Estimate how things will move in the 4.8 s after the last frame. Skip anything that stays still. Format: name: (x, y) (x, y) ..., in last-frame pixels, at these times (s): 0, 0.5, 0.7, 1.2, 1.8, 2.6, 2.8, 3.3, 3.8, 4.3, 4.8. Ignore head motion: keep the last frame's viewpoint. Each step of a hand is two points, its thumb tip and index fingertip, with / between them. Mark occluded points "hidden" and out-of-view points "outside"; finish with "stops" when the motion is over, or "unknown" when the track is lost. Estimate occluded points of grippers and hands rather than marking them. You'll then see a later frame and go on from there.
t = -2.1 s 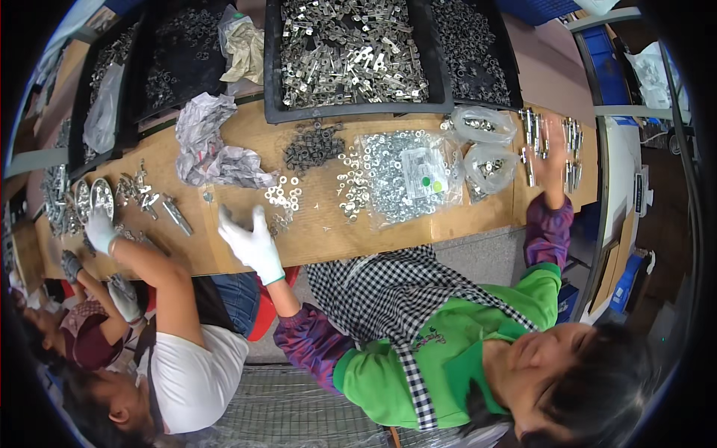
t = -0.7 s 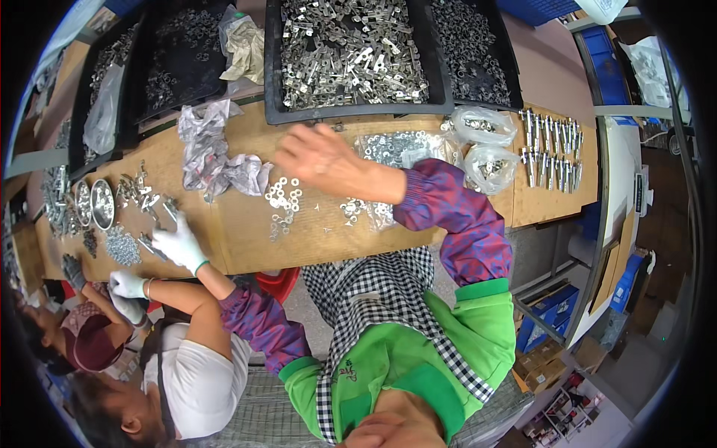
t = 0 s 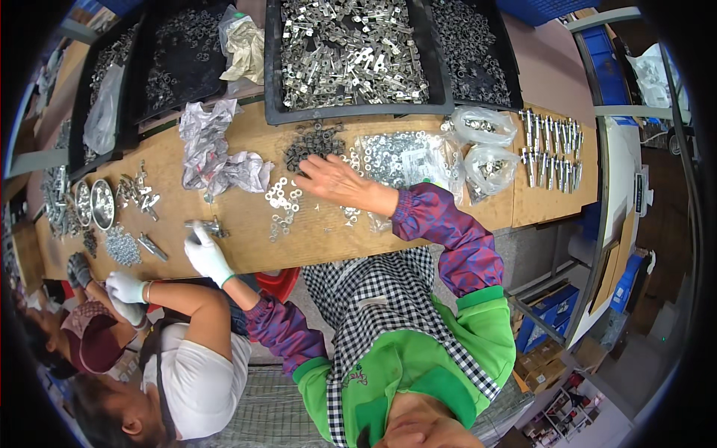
chrome handle lock: (205, 228) (211, 240) (237, 237) (276, 218) (286, 217) (281, 221) (270, 232) (258, 242) (278, 230) stops
small black ring: hidden (307, 193) (308, 206) (308, 213) hidden hidden hidden hidden hidden hidden hidden
left hand: (197, 220)/(197, 236) (194, 236)/(205, 231) (212, 224)/(233, 227) (250, 212)/(267, 194) (267, 214)/(274, 194) (257, 218)/(271, 194) (243, 229)/(254, 205) (235, 241)/(243, 216) (254, 228)/(267, 204) (261, 225)/(273, 202) (261, 226)/(276, 201)
right hand: (316, 182)/(307, 179) (318, 193)/(312, 188) (317, 211)/(308, 205) (316, 217)/(301, 212) (320, 226)/(310, 219) (355, 194)/(346, 186) (347, 203)/(338, 196) (308, 190)/(297, 183) (312, 196)/(308, 192) (320, 246)/(309, 238) (322, 249)/(313, 240)

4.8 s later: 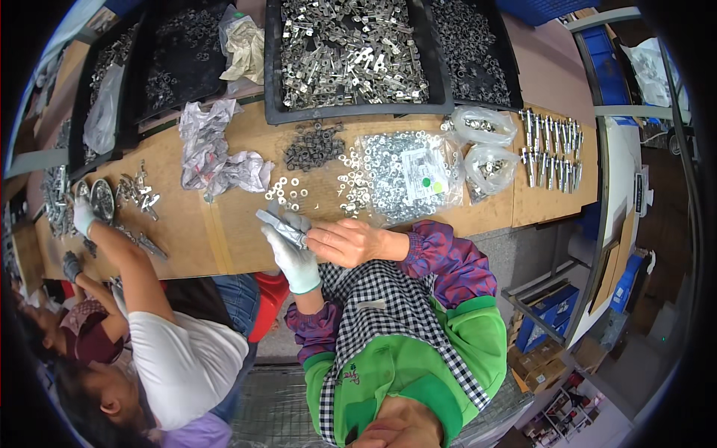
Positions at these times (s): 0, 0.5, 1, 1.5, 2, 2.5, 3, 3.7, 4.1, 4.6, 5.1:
chrome handle lock: (282, 228) (287, 224) (291, 226) (286, 227) (295, 223) (302, 219) (331, 173) (301, 194) (306, 200) (313, 195) (305, 198)
flat metal cam plate: hidden hidden hidden hidden hidden (383, 53) (346, 131) (346, 135) (339, 147) (351, 206) (341, 219)
left hand: (261, 226)/(276, 201) (267, 223)/(282, 201) (272, 226)/(272, 208) (261, 222)/(282, 201) (274, 218)/(295, 199) (281, 212)/(303, 197) (311, 157)/(334, 149) (279, 184)/(303, 174) (284, 190)/(305, 179) (287, 189)/(309, 173) (282, 193)/(300, 180)
right hand: (322, 249)/(314, 240) (326, 243)/(314, 235) (326, 244)/(317, 234) (364, 183)/(356, 178) (393, 71)/(390, 67) (387, 58)/(388, 57) (352, 138)/(353, 135) (360, 140)/(353, 132) (353, 141)/(354, 138) (340, 200)/(346, 198) (340, 218)/(341, 212)

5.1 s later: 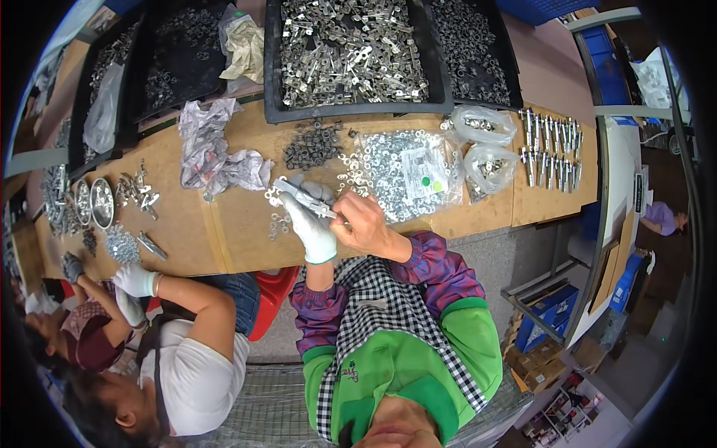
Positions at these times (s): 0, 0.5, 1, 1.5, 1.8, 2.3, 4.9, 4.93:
chrome handle lock: (305, 198) (312, 203) (293, 218) (283, 227) (282, 228) (280, 227) (291, 227) (291, 227)
left hand: (281, 193)/(299, 180) (294, 199)/(308, 181) (270, 207)/(296, 191) (258, 221)/(283, 202) (258, 222)/(282, 203) (256, 220)/(280, 201) (272, 221)/(294, 209) (272, 221)/(293, 209)
right hand: (340, 218)/(341, 212) (336, 239)/(309, 213) (358, 192)/(349, 182) (351, 206)/(343, 199) (324, 198)/(315, 192) (312, 193)/(306, 184) (323, 249)/(316, 241) (323, 249)/(316, 241)

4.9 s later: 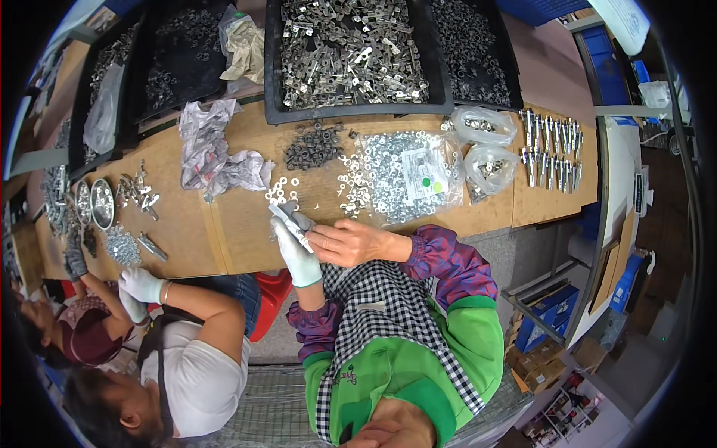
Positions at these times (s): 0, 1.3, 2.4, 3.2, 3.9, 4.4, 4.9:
chrome handle lock: (291, 227) (291, 224) (291, 225) (294, 224) (295, 222) (307, 218) (307, 219)
left hand: (272, 222)/(294, 210) (264, 220)/(282, 200) (268, 218)/(290, 199) (270, 218)/(289, 200) (273, 215)/(293, 198) (287, 209)/(306, 194) (287, 210)/(307, 195)
right hand: (323, 250)/(317, 242) (325, 241)/(313, 223) (359, 213)/(348, 206) (339, 233)/(329, 227) (353, 194)/(351, 192) (332, 234)/(330, 231) (331, 236)/(329, 233)

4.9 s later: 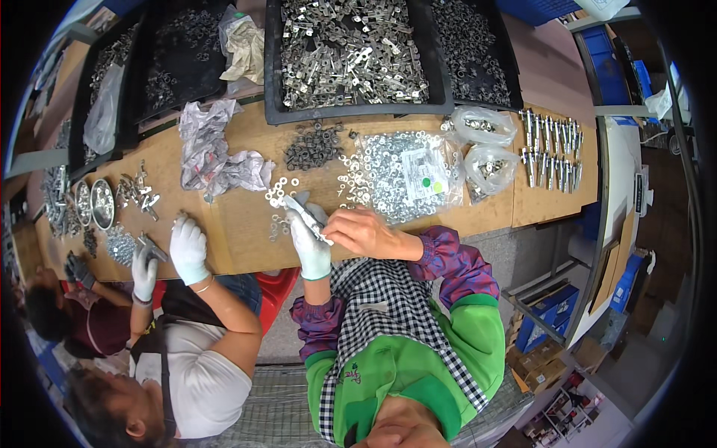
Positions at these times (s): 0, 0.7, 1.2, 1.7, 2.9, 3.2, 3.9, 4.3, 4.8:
chrome handle lock: (308, 218) (337, 216) (343, 213) (346, 214) (331, 213) (330, 212) (330, 212) (332, 212) (336, 213)
left hand: (288, 210)/(307, 195) (316, 202)/(338, 190) (325, 200)/(345, 188) (326, 200)/(351, 188) (311, 203)/(331, 189) (314, 203)/(329, 188) (315, 203)/(331, 189) (318, 203)/(331, 190) (322, 204)/(335, 192)
right hand: (332, 236)/(330, 232) (418, 197)/(411, 192) (457, 169)/(454, 164) (454, 163)/(452, 159) (355, 239)/(350, 231) (357, 238)/(352, 228) (360, 232)/(359, 228) (359, 232)/(364, 229) (361, 233)/(367, 230)

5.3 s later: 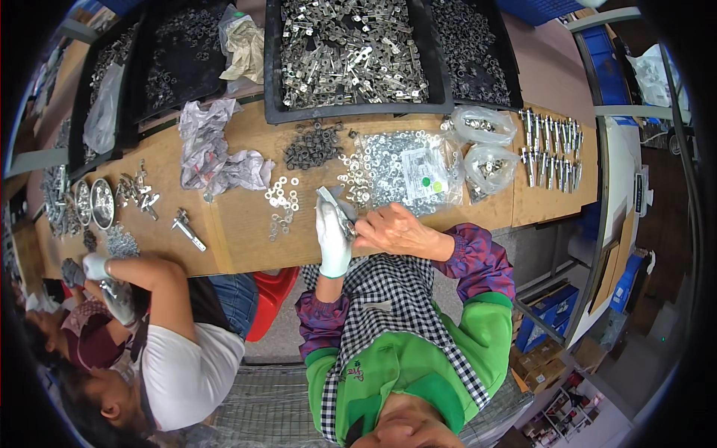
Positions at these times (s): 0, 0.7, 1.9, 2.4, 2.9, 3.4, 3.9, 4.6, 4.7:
chrome handle lock: (337, 213) (353, 213) (584, 175) stops
chrome handle lock: (188, 231) (188, 231) (188, 231) (188, 231) (193, 224) (207, 224) (213, 245) (283, 223) (284, 225)
left hand: (325, 202)/(335, 190) (329, 203)/(351, 188) (310, 184)/(305, 176) (253, 198)/(241, 201) (199, 228)/(188, 230) (197, 216)/(199, 231) (206, 240)/(204, 237) (267, 217)/(280, 210) (268, 218)/(279, 207)
right hand: (357, 239)/(373, 229) (374, 228)/(372, 218) (578, 177)/(580, 174) (579, 164)/(580, 160) (506, 174)/(505, 168) (329, 175)/(320, 173) (314, 169)/(312, 163) (318, 233)/(314, 224) (321, 236)/(317, 227)

